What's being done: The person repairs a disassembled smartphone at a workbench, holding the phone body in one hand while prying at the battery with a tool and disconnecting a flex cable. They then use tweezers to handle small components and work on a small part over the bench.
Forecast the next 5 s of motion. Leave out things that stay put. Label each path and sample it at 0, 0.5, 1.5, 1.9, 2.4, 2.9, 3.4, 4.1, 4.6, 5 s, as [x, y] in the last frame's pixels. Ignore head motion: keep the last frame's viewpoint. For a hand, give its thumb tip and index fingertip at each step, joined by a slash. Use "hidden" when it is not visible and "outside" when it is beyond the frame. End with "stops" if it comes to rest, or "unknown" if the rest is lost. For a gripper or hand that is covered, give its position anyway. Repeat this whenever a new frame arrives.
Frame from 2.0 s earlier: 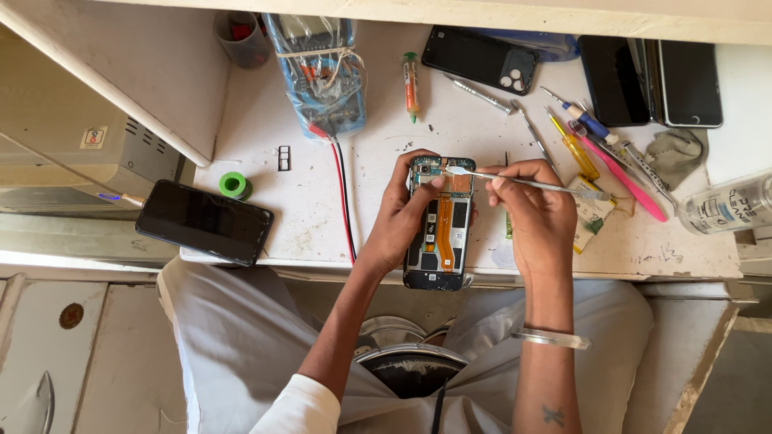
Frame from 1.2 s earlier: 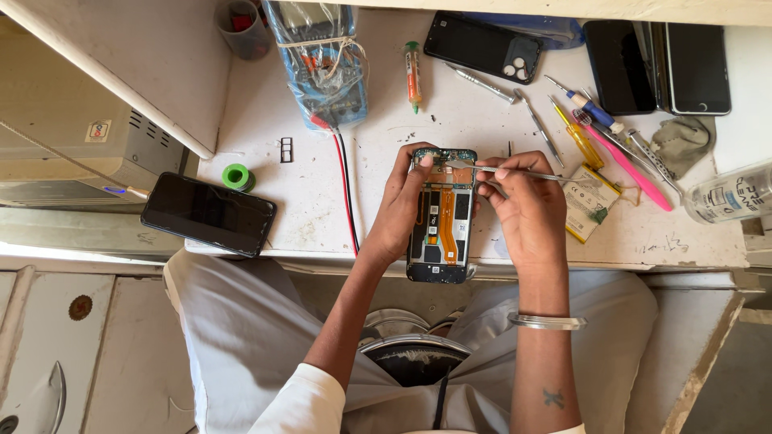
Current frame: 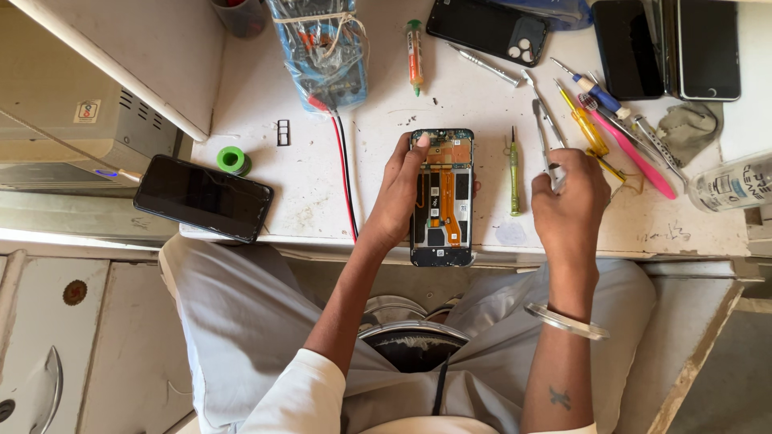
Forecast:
disassembled smartphone with orange flex cable: [443, 198] [440, 193] [422, 194] stops
curved metal tweezers: [657, 145] [657, 145] [657, 145] [657, 145] [657, 145] [657, 145] [657, 145] [654, 140] [739, 96] outside
tiny black phone component: hidden hidden [480, 191] [461, 206] [451, 220] hidden hidden [440, 219] stops
left hand: [422, 141]/[434, 144] [412, 134]/[427, 143] [411, 135]/[402, 107] [446, 218]/[458, 191] [445, 226]/[449, 219] [430, 223]/[425, 216] [431, 223]/[426, 216] [437, 229]/[436, 221] [437, 230]/[438, 222] [443, 233]/[449, 227]
right hand: [544, 173]/[554, 152] [448, 229]/[457, 211] [487, 201]/[489, 185] [479, 215]/[478, 203] [486, 219]/[476, 215] [641, 200]/[641, 188] [642, 147]/[642, 139] [633, 145]/[660, 136] [698, 96]/[698, 99] [764, 128]/outside

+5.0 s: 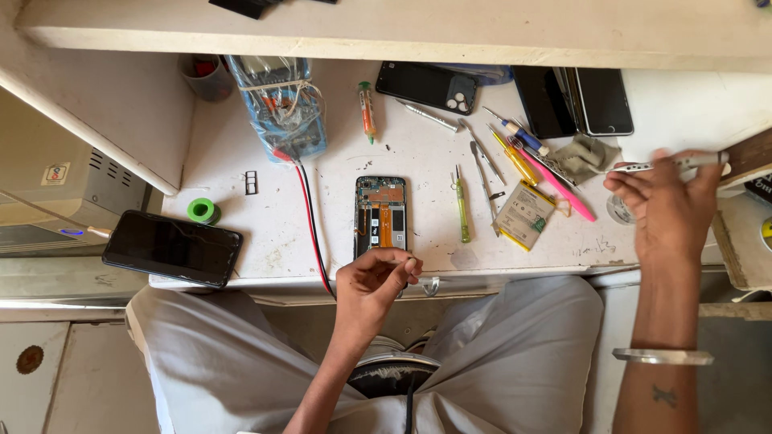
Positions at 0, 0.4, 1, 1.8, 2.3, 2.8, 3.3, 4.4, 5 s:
curved metal tweezers: [666, 163] [548, 251] [486, 300] [476, 302] [486, 307] [492, 297] [523, 334] [525, 358] [534, 346]
tiny black phone component: [410, 251] [414, 249] [421, 245] hidden hidden hidden [445, 273] [451, 286] [452, 290]
left hand: [409, 264]/[414, 258] [413, 267]/[422, 262] [421, 253]/[418, 249] [408, 248]/[409, 241] [445, 176]/[439, 173] [426, 193]/[432, 192] [441, 276]/[449, 261] [449, 287]/[459, 275] [448, 290]/[459, 283]
right hand: [660, 154]/[679, 153] [526, 258]/[540, 247] [474, 288]/[482, 281] [463, 289]/[471, 284] [477, 295]/[482, 292] [483, 295]/[489, 289] [513, 328]/[541, 317] [511, 341]/[545, 331] [521, 338]/[546, 323]

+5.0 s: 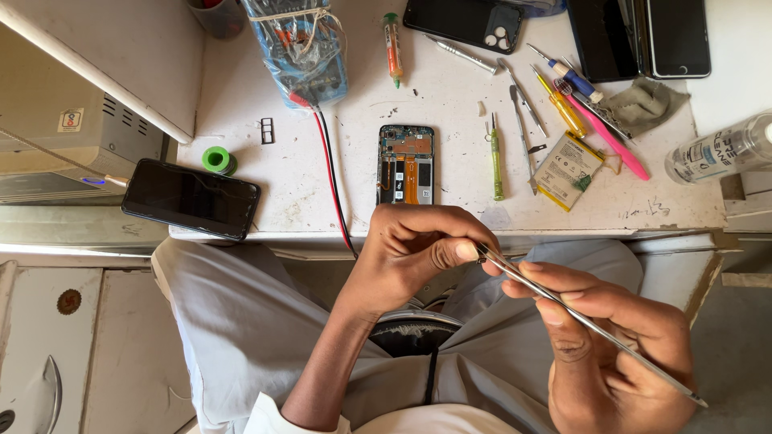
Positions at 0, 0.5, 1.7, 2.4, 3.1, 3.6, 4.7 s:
curved metal tweezers: [589, 323] [592, 305] [585, 283] [578, 288] [574, 284] [573, 292] [568, 256]
tiny black phone component: [481, 252] [485, 244] [483, 228] [473, 229] stops
left hand: [477, 252]/[489, 244] [481, 240]/[506, 223] [481, 234]/[494, 218] [473, 247]/[485, 227] [472, 240]/[480, 226] [476, 241]/[472, 220] [473, 243]/[487, 216]
right hand: [557, 305]/[587, 291] [564, 290]/[591, 278] [559, 271]/[575, 262] [552, 280]/[567, 273] [551, 277]/[565, 264] [544, 284]/[566, 278] [577, 260]/[567, 248]

